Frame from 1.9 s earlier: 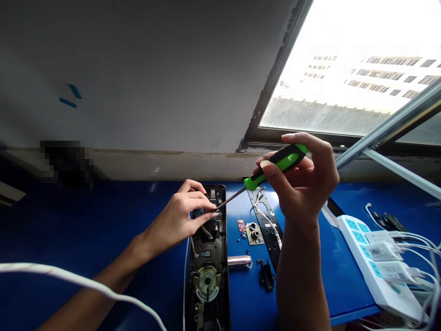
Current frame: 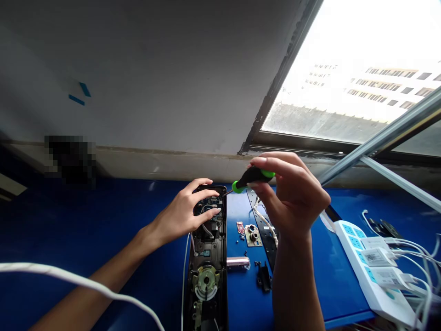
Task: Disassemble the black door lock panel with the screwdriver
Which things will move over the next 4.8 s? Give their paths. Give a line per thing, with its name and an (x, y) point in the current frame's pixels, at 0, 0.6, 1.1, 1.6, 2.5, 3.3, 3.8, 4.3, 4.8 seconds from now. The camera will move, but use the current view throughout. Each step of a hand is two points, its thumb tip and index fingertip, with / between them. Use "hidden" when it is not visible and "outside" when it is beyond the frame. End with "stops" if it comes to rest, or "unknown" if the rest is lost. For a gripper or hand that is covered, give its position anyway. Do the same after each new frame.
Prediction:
green and black screwdriver: (251, 177) (249, 176) (253, 180) (246, 178) (248, 184) (243, 186) (242, 185) (255, 178) (249, 210)
left hand: (218, 210)/(220, 195) (218, 213)/(220, 197) (217, 212)/(220, 198) (216, 212)/(220, 197) (214, 210)/(219, 199) (214, 208)/(218, 197) (215, 209)/(217, 198) (216, 210)/(218, 198) (226, 227)/(232, 221)
right hand: (253, 182)/(259, 157) (256, 180)/(261, 153) (251, 182)/(261, 159) (259, 180)/(256, 154) (251, 184)/(258, 162) (240, 193)/(244, 167) (240, 195)/(238, 167) (249, 190)/(261, 159) (245, 219)/(246, 202)

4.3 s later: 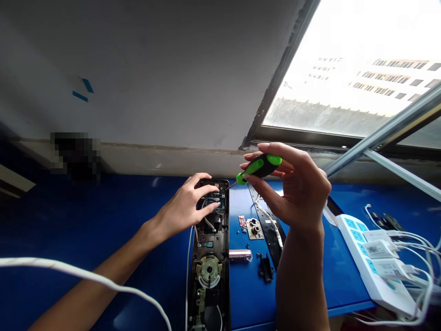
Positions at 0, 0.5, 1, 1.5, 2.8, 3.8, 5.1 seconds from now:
green and black screwdriver: (256, 168) (250, 201) (247, 202) (262, 190) (269, 167) (235, 186) (208, 193)
left hand: (218, 203)/(220, 192) (228, 219)/(234, 213) (229, 221)/(235, 217) (228, 221)/(238, 215) (212, 205)/(210, 202) (206, 214)/(203, 214) (195, 207)/(202, 201)
right hand: (250, 181)/(261, 148) (247, 211)/(247, 194) (242, 207)/(245, 193) (253, 190)/(258, 168) (261, 169)/(301, 145) (240, 199)/(250, 162) (206, 210)/(202, 179)

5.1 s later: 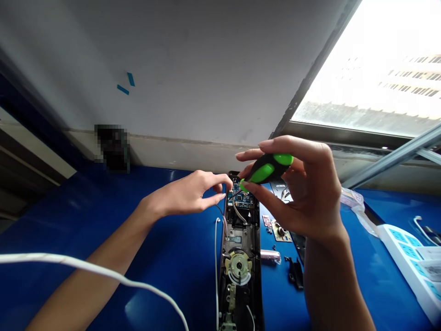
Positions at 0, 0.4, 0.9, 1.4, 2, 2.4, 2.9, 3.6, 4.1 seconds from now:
green and black screwdriver: (263, 171) (258, 176) (261, 173) (259, 173) (262, 173) (267, 182) (266, 191) (266, 181) (262, 175)
right hand: (251, 194)/(270, 147) (245, 195)/(260, 149) (273, 178)/(268, 144) (268, 181)/(268, 146) (268, 181)/(267, 144) (249, 188)/(260, 171) (255, 193)/(250, 178) (255, 188)/(249, 169) (261, 184)/(250, 158)

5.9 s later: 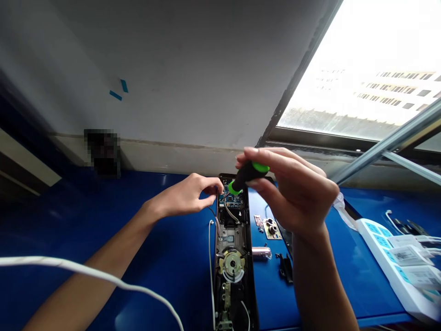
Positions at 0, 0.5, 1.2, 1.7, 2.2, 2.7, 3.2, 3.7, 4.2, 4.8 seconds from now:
green and black screwdriver: hidden hidden hidden (245, 189) hidden hidden hidden hidden (242, 186) (237, 181)
left hand: (216, 197)/(223, 198) (216, 197)/(223, 197) (218, 194)/(227, 178) (224, 194)/(230, 173) (224, 196)/(229, 173) (225, 194)/(228, 173) (224, 196)/(228, 171) (225, 195)/(228, 172) (224, 196)/(229, 176) (224, 194)/(229, 172)
right hand: (252, 183)/(251, 151) (241, 194)/(246, 162) (244, 197)/(242, 164) (234, 200)/(240, 171) (240, 196)/(246, 163) (259, 177)/(249, 144) (249, 188)/(252, 159) (255, 182)/(246, 152) (238, 190)/(233, 161) (237, 190)/(236, 156)

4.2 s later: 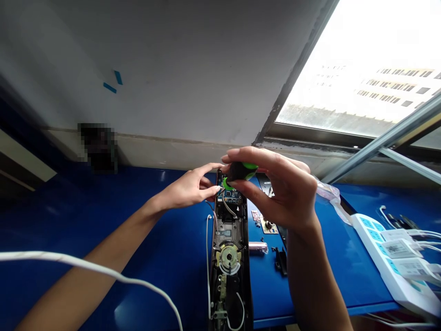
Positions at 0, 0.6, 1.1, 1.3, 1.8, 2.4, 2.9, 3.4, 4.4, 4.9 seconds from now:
green and black screwdriver: (236, 174) (236, 170) (230, 169) (228, 172) (271, 156) (271, 185) (251, 211) (247, 211) (246, 220) (246, 220)
black plastic bracket: (281, 262) (281, 262) (281, 262) (281, 262) (281, 262) (281, 262) (281, 262) (281, 262) (281, 262) (327, 272)
left hand: (222, 191)/(227, 171) (221, 189)/(227, 167) (221, 187)/(225, 168) (218, 187)/(225, 171) (219, 182)/(222, 160) (245, 202)/(252, 201) (248, 210)/(253, 208) (251, 211)/(252, 211) (259, 219)/(263, 217) (277, 248)/(274, 250)
right hand: (235, 183)/(229, 152) (233, 184)/(233, 148) (227, 177)/(227, 147) (225, 179)/(224, 151) (254, 173)/(278, 126) (265, 188)/(269, 173) (253, 215)/(251, 207) (245, 212)/(245, 207) (262, 211)/(263, 215) (280, 252)/(285, 242)

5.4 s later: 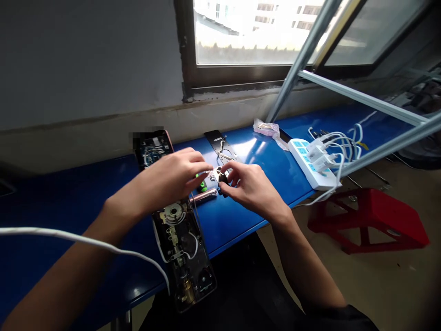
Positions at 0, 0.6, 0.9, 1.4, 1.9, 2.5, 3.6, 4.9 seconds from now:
black plastic bracket: (224, 181) (165, 162) (165, 161) (193, 157) (196, 162) (190, 158) (143, 172) (142, 171)
small red circuit board: (209, 175) (209, 175) (209, 175) (209, 175) hidden hidden (164, 167) (155, 165)
left hand: (206, 177)/(212, 177) (160, 167)/(168, 150) (172, 169)/(175, 155) (193, 161)/(196, 150) (194, 164)/(196, 154) (189, 161)/(194, 152) (145, 171)/(152, 171) (152, 167)/(155, 168)
right hand: (222, 183)/(221, 177) (170, 156)/(174, 152) (171, 159)/(179, 155) (212, 159)/(213, 159) (205, 169)/(207, 165) (201, 167)/(205, 164) (165, 172)/(158, 168) (154, 172)/(154, 159)

